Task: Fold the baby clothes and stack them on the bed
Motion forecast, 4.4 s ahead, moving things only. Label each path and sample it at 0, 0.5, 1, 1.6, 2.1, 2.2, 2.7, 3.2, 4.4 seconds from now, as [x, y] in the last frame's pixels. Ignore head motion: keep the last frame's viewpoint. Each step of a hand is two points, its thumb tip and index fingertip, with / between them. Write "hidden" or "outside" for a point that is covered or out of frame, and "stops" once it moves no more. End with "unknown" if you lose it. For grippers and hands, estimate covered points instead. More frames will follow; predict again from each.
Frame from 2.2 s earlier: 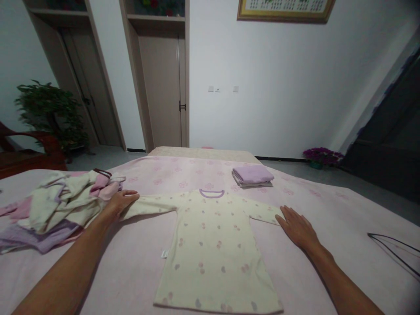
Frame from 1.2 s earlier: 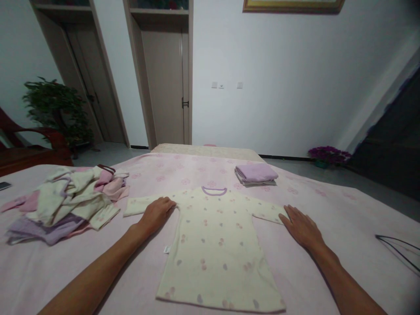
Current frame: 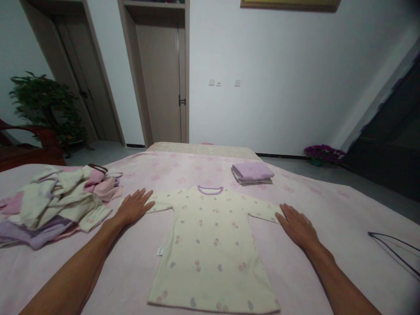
left hand: [151, 203]/[151, 192] [164, 198]/[162, 191] [191, 226]/[189, 209] [207, 199]/[199, 188] [204, 202]/[199, 192] [202, 203]/[198, 194] [210, 235]/[208, 219] [201, 255]/[207, 238] [201, 302]/[199, 304]
right hand: [279, 215]/[282, 207] [279, 215]/[282, 207] [280, 215]/[282, 207] [237, 204]/[240, 192] [223, 204]/[229, 195] [225, 205]/[230, 196] [215, 232]/[219, 215] [238, 244]/[241, 225] [238, 313]/[237, 300]

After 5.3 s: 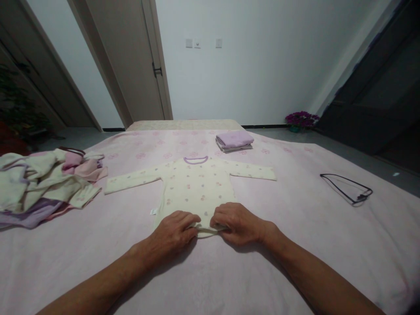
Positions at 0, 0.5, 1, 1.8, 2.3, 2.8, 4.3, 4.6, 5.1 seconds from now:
left hand: [194, 231]/[194, 235] [189, 240]/[193, 242] [192, 241]/[194, 246] [191, 244]/[193, 246] [191, 245]/[193, 247] [188, 245]/[190, 248] [175, 223]/[180, 206] [190, 186]/[187, 175] [184, 177]/[178, 166]
right hand: [224, 231]/[216, 231] [222, 223]/[219, 227] [219, 233]/[215, 233] [204, 163]/[199, 159] [203, 160]/[201, 160] [205, 172]/[201, 165] [210, 210]/[210, 193] [197, 201]/[199, 186] [208, 171]/[212, 162]

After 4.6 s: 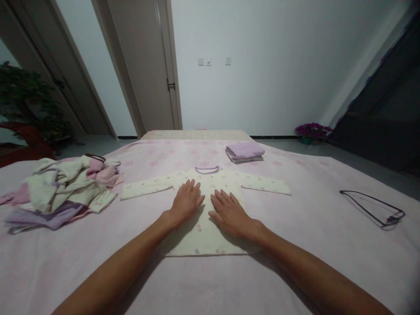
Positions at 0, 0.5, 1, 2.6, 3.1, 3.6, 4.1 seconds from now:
left hand: [202, 196]/[199, 185] [195, 186]/[189, 175] [189, 184]/[184, 174] [142, 188]/[142, 180] [136, 186]/[136, 180] unknown
right hand: [210, 213]/[210, 197] [219, 182]/[222, 173] [221, 176]/[222, 170] [268, 179]/[274, 174] [215, 199]/[215, 185] [214, 202]/[214, 188] [214, 202]/[213, 188]

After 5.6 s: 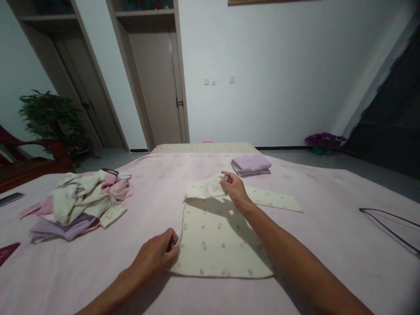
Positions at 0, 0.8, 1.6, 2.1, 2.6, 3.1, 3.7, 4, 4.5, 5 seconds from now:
cream patterned baby shirt with purple collar: [215, 222] [223, 222] stops
left hand: [176, 249]/[175, 247] [200, 222]/[201, 226] unknown
right hand: [221, 181]/[221, 172] [239, 176]/[239, 167] [209, 228]/[201, 227] [209, 236]/[205, 237] [209, 243]/[208, 245] [205, 261]/[205, 260] [219, 260]/[212, 258] [216, 244]/[210, 244] [208, 249]/[203, 248] [209, 247]/[201, 243]

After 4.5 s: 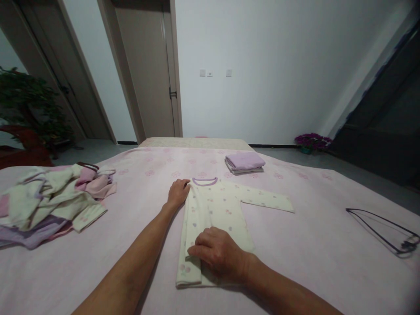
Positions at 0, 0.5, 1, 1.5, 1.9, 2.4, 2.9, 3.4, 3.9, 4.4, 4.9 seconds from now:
left hand: [189, 185]/[190, 182] [189, 185]/[189, 181] [191, 187]/[190, 182] [187, 184]/[188, 178] [189, 184]/[190, 180] [189, 184]/[190, 180] [190, 182]/[190, 178] [187, 179]/[188, 176] [195, 193]/[196, 188] [199, 201]/[197, 192] [206, 232]/[208, 212]
right hand: [198, 255]/[192, 255] [198, 254]/[190, 250] [197, 261]/[192, 260] [199, 262]/[194, 260] [195, 262]/[191, 260] [199, 262]/[196, 260] [195, 266]/[187, 259] [197, 268]/[189, 263] [196, 267]/[188, 262] [200, 279]/[193, 277] [212, 235]/[202, 233]

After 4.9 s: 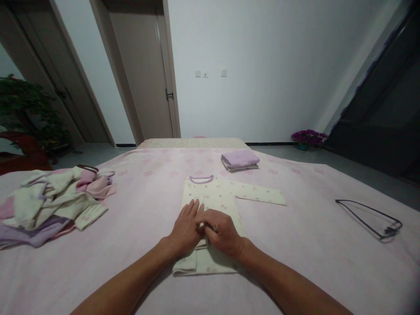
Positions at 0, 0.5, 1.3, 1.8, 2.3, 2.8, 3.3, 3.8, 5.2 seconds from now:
left hand: [202, 226]/[203, 207] [207, 226]/[203, 206] [214, 249]/[217, 224] [226, 250]/[232, 243] [228, 211]/[220, 192] [200, 193]/[201, 191] [189, 188]/[190, 186] [181, 184]/[181, 182] [220, 229]/[224, 228]
right hand: [206, 226]/[196, 225] [235, 194]/[232, 187] [275, 192]/[280, 187] [273, 188]/[276, 185] [234, 182]/[232, 174] [233, 197]/[230, 191] [236, 225]/[228, 211] [220, 223]/[214, 218] [217, 183]/[214, 180]

